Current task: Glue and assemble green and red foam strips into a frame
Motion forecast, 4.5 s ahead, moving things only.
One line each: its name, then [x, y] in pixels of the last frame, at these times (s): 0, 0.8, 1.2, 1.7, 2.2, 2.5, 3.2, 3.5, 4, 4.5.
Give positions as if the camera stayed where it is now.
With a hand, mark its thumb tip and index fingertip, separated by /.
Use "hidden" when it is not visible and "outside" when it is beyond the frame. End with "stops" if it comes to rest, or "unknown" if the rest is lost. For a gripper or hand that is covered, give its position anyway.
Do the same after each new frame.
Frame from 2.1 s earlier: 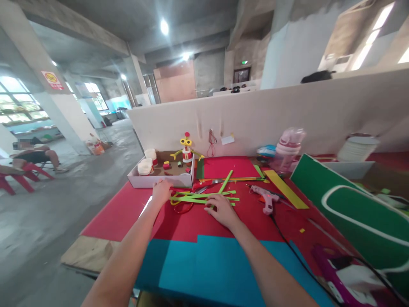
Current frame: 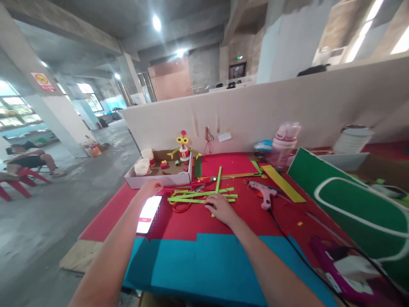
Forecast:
long red foam strip: hidden hidden hidden hidden hidden hidden hidden [192, 183] [177, 169] [227, 200]
thin red foam strip: [179, 188] [202, 138] [229, 180] [207, 203] [206, 205] [193, 192] hidden hidden hidden hidden
left hand: [160, 188]/[162, 189] [165, 151]/[165, 151] [199, 191]/[200, 192] [203, 193]/[204, 192] [205, 194]/[205, 198] [206, 199]/[208, 199] [174, 188]/[175, 190] [173, 186]/[174, 188] [159, 160]/[160, 160] [216, 211]/[214, 211]
right hand: [206, 205]/[204, 205] [209, 194]/[208, 189] [230, 180]/[226, 180] [206, 197]/[205, 203] [206, 197]/[206, 202] [211, 192]/[212, 196] [208, 200]/[209, 205] [208, 200]/[209, 205] [209, 198]/[209, 202] [225, 181]/[221, 182]

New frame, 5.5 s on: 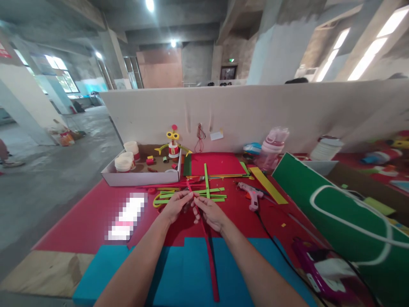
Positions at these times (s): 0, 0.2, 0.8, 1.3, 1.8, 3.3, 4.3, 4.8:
green foam strip: [207, 183] [207, 183] [207, 183] [207, 183] [207, 183] [221, 235] [185, 241] [187, 254]
long red foam strip: [207, 235] [216, 237] [209, 241] [216, 238] [213, 235] [175, 251] [198, 249] [194, 250]
left hand: [194, 193]/[197, 198] [193, 194]/[195, 198] [194, 193]/[196, 199] [184, 187]/[183, 191] [191, 191]/[194, 192] [194, 194]/[193, 195] [181, 185]/[183, 188] [198, 199]/[194, 200]
right hand: [194, 199]/[193, 205] [193, 201]/[195, 205] [194, 199]/[191, 205] [192, 206]/[191, 213] [196, 198]/[191, 207] [202, 192]/[199, 202] [197, 202]/[195, 210] [251, 201]/[253, 197]

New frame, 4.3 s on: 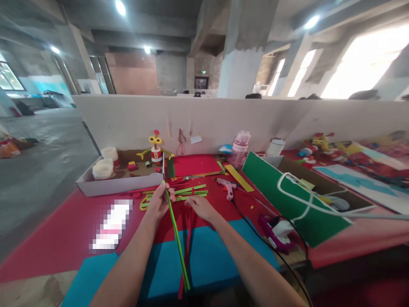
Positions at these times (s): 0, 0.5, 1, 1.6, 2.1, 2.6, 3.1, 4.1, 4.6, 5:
pink hot glue gun: [228, 186] [227, 185] [225, 179] [201, 187] [200, 189] stops
green foam strip: [176, 234] [178, 246] [178, 248] [182, 246] [180, 246] [179, 247] stops
left hand: [168, 185]/[170, 188] [184, 196]/[181, 198] [183, 195]/[179, 197] [185, 195]/[182, 200] stops
right hand: [184, 198]/[183, 207] [228, 193]/[229, 190] [223, 186]/[224, 187] [199, 192]/[199, 196] [199, 194]/[200, 200] stops

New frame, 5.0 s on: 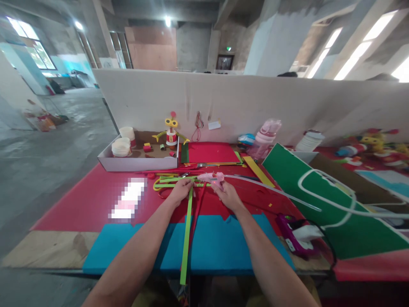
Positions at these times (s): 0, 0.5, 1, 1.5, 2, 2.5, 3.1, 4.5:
pink hot glue gun: [213, 179] [221, 176] [231, 171] [227, 170] [229, 174] stops
green foam strip: [187, 230] [180, 226] [178, 222] [176, 223] [176, 223] [176, 223] [178, 224] [178, 229]
long red foam strip: [194, 225] [194, 225] [194, 225] [194, 225] [194, 225] [218, 222] [223, 223] [213, 225]
right hand: [212, 184]/[214, 188] [216, 182]/[217, 186] [226, 173]/[228, 180] [224, 170]/[228, 177] [208, 181]/[211, 187] [201, 181]/[206, 182] [202, 179]/[201, 182] [201, 182]/[201, 184]

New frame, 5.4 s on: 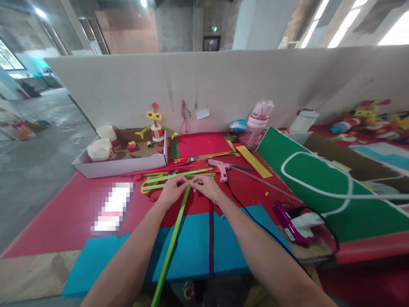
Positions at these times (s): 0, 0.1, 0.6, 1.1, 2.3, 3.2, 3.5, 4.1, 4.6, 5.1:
green foam strip: [174, 239] [174, 239] [209, 208] [229, 175] [229, 168] [227, 163] [229, 162] [149, 177] [145, 184] [165, 163]
long red foam strip: [211, 227] [213, 227] [197, 158] [186, 157] [183, 163] [183, 163] [183, 163] [188, 165] [190, 162] [198, 162]
left hand: [190, 184]/[189, 186] [189, 183]/[187, 185] [169, 169]/[169, 171] [185, 176]/[184, 177] [192, 180]/[188, 185] [193, 183]/[189, 186] [193, 184]/[190, 186] [194, 183]/[191, 185] [192, 182]/[188, 184] [191, 180]/[188, 184]
right hand: [188, 183]/[191, 185] [189, 183]/[190, 184] [194, 180]/[193, 179] [190, 175]/[189, 179] [190, 181]/[192, 181] stops

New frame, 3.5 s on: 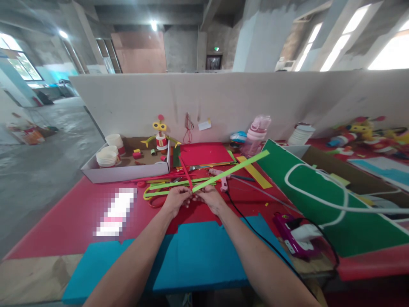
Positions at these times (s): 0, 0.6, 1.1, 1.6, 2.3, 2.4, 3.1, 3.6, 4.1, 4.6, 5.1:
green foam strip: [229, 171] [153, 184] [149, 190] [169, 170] [173, 168] [172, 166] [180, 167] [179, 168] [181, 168] [181, 172] [181, 171]
long red foam strip: [186, 171] [190, 173] [192, 171] [199, 171] [206, 173] [206, 173] [207, 168] [215, 169] [215, 176] [215, 175] [217, 178]

